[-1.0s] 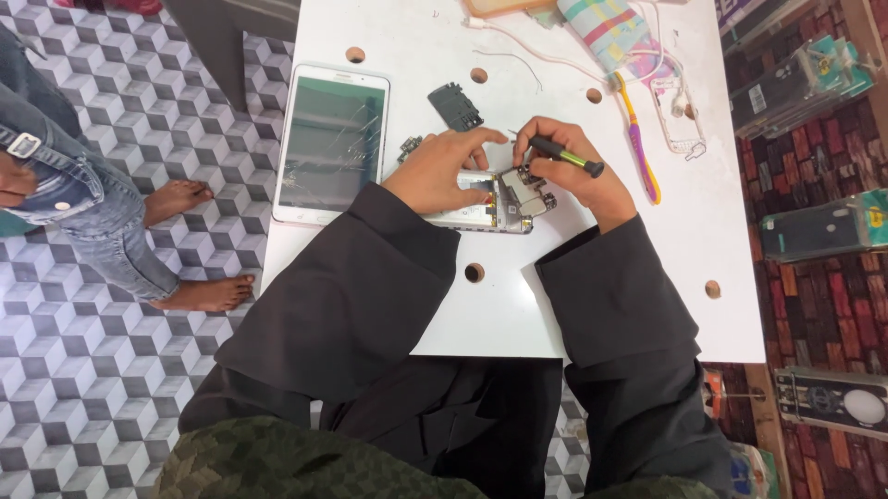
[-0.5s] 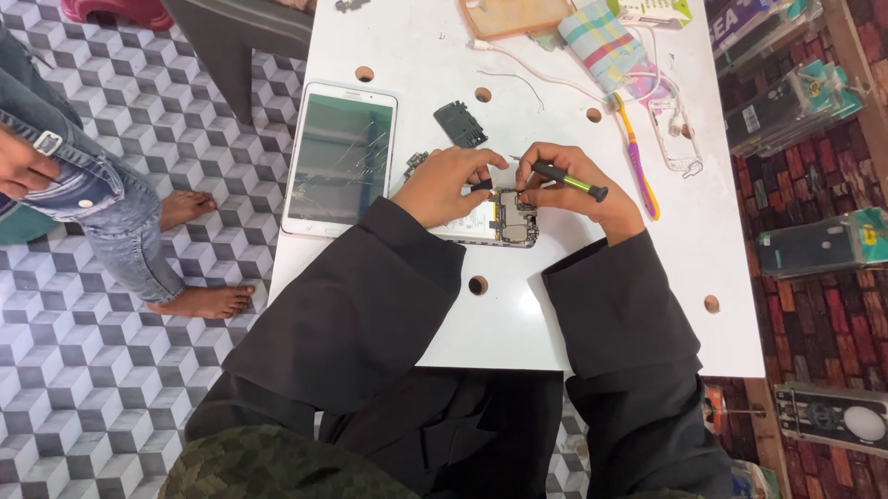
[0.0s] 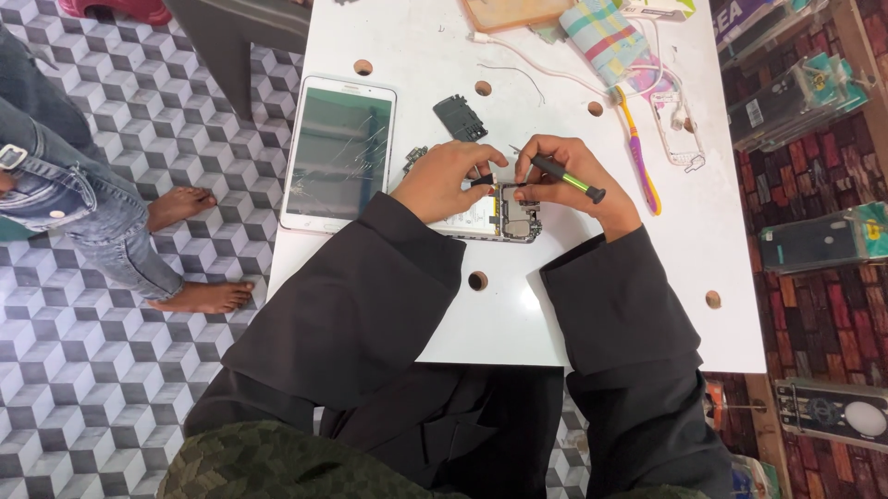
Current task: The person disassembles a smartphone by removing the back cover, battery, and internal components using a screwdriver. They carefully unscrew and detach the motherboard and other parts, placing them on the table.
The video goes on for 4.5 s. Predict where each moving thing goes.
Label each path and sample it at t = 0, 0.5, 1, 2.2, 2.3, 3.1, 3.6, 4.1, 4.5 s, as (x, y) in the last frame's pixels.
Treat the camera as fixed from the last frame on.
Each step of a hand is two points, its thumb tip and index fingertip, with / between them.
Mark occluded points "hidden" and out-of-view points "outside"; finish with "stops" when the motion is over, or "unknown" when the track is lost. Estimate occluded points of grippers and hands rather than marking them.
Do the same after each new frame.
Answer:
left hand: (488, 191)/(502, 168) (489, 190)/(501, 168) (491, 187)/(502, 167) (501, 229)/(499, 211) (500, 245)/(499, 213) (498, 236)/(495, 206) stops

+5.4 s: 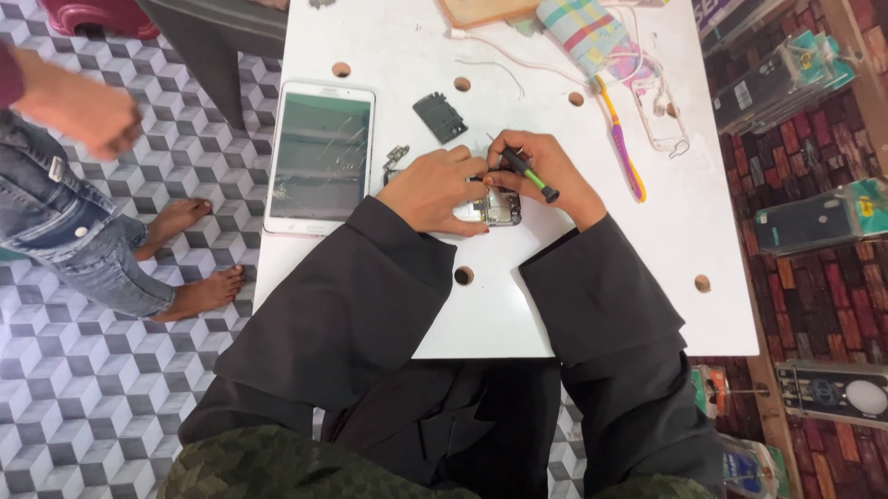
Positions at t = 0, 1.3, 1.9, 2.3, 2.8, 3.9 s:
black and green screwdriver: (529, 173) (532, 170) (528, 171) (535, 157) (542, 151) (531, 163)
left hand: (481, 232)/(475, 197) (483, 234)/(473, 200) (490, 233)/(477, 201) (487, 232)/(473, 204) (490, 228)/(477, 207) (475, 178)/(479, 169)
right hand: (488, 181)/(495, 168) (495, 174)/(494, 165) (495, 172)/(493, 162) (502, 156)/(503, 148) (509, 137)/(516, 132) (504, 151)/(507, 144)

